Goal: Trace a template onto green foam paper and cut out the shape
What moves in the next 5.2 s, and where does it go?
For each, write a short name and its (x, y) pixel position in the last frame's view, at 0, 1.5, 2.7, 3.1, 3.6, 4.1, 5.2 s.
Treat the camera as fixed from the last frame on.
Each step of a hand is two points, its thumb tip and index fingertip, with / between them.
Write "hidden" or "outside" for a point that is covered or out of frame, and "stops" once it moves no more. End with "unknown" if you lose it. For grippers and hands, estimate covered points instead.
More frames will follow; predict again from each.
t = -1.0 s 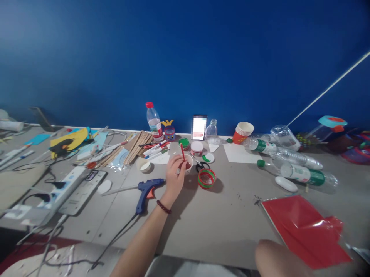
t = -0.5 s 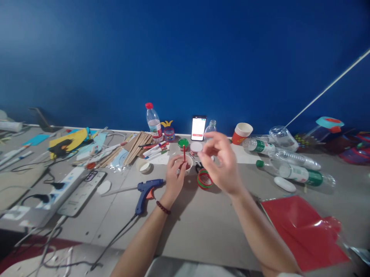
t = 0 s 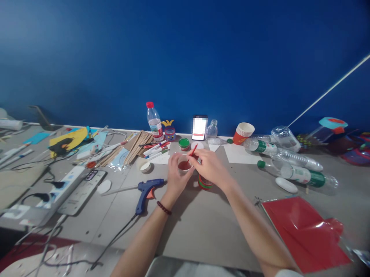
red paintbrush: (191, 154) (193, 151) (202, 147) (194, 151) (189, 152) stops
right hand: (190, 156)/(188, 162) (191, 154)/(187, 159) (198, 149)/(195, 152) (191, 155)/(186, 158) (187, 156)/(183, 157) stops

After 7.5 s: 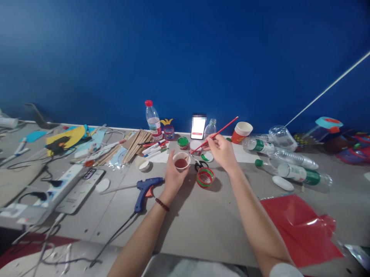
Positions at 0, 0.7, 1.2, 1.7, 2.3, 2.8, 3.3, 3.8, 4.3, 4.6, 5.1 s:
red paintbrush: (214, 135) (218, 135) (218, 137) (219, 137) (223, 135) (216, 136) (222, 134) (216, 137) (221, 136) (217, 136) (215, 136)
right hand: (206, 137)/(207, 140) (212, 136)/(212, 138) (210, 137)/(211, 138) (212, 140)/(213, 140) (216, 135)/(217, 137) (210, 136)/(211, 138) (215, 135)/(215, 136) (209, 138)/(212, 138) (213, 137)/(215, 137) (212, 135)/(212, 136) (211, 136)/(212, 137)

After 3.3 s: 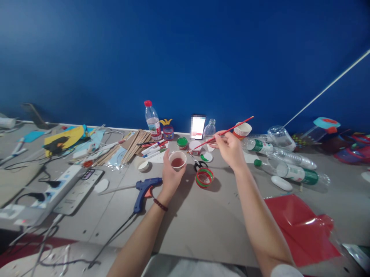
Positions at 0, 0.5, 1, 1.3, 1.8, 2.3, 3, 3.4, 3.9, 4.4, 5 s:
red paintbrush: (221, 134) (216, 138) (220, 136) (216, 136) (216, 136) (218, 136) (217, 138) (221, 136) (215, 138) (219, 136) (215, 139)

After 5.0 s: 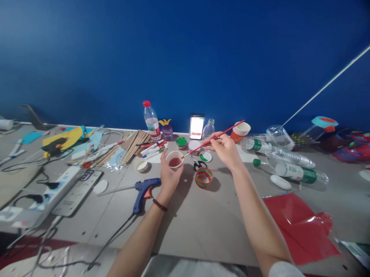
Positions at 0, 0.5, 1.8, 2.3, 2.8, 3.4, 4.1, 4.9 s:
red paintbrush: (213, 138) (217, 135) (177, 172) (175, 168) (176, 165) stops
red and green painted plastic container: (203, 178) (203, 178) (203, 178) (203, 178) (202, 178) (208, 183) (215, 189) (216, 186)
left hand: (182, 163)/(166, 149) (182, 164)/(167, 149) (174, 164)/(162, 148) (172, 165)/(163, 147) (165, 158)/(152, 141) (213, 196)/(213, 171) (222, 208)/(213, 172) (222, 206)/(211, 173)
right hand: (209, 138)/(210, 139) (210, 137)/(209, 137) (179, 170)/(176, 169) (181, 164)/(173, 161) (207, 184)/(209, 160) (214, 177)/(215, 159) (223, 179)/(215, 162) (217, 176)/(211, 163)

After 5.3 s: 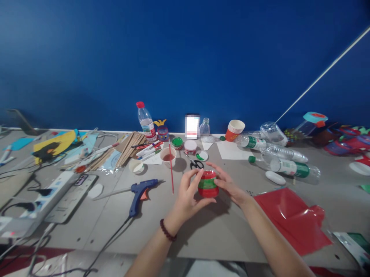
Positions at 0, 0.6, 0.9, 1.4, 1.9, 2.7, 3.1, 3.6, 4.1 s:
red and green painted plastic container: (208, 184) (207, 183) (207, 181) (208, 182) (209, 182) (205, 179) stops
left hand: (215, 203)/(204, 170) (214, 200)/(197, 168) (213, 196)/(198, 169) (215, 197)/(203, 172) (215, 198)/(201, 171) (211, 191)/(194, 170) (206, 187)/(194, 170) (209, 189)/(191, 170) (210, 191)/(193, 171)
right hand: (212, 179)/(206, 163) (248, 161)/(212, 156) (233, 168)/(211, 157) (210, 180)/(207, 161) (226, 166)/(206, 162) (227, 163)/(225, 175) (208, 182)/(205, 166) (235, 160)/(207, 161) (229, 165)/(204, 164)

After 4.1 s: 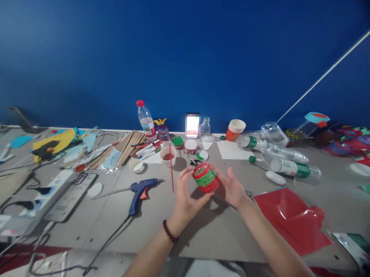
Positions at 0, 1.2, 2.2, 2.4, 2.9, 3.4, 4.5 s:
left hand: (210, 191)/(193, 171) (202, 185)/(195, 168) (204, 187)/(189, 167) (207, 191)/(192, 170) (208, 191)/(197, 171) (206, 187)/(196, 167) (192, 176)/(194, 176)
right hand: (229, 165)/(205, 164) (205, 181)/(212, 157) (240, 161)/(211, 157) (244, 161)/(214, 155) (222, 166)/(219, 170) (217, 170)/(205, 178) (207, 184)/(208, 165)

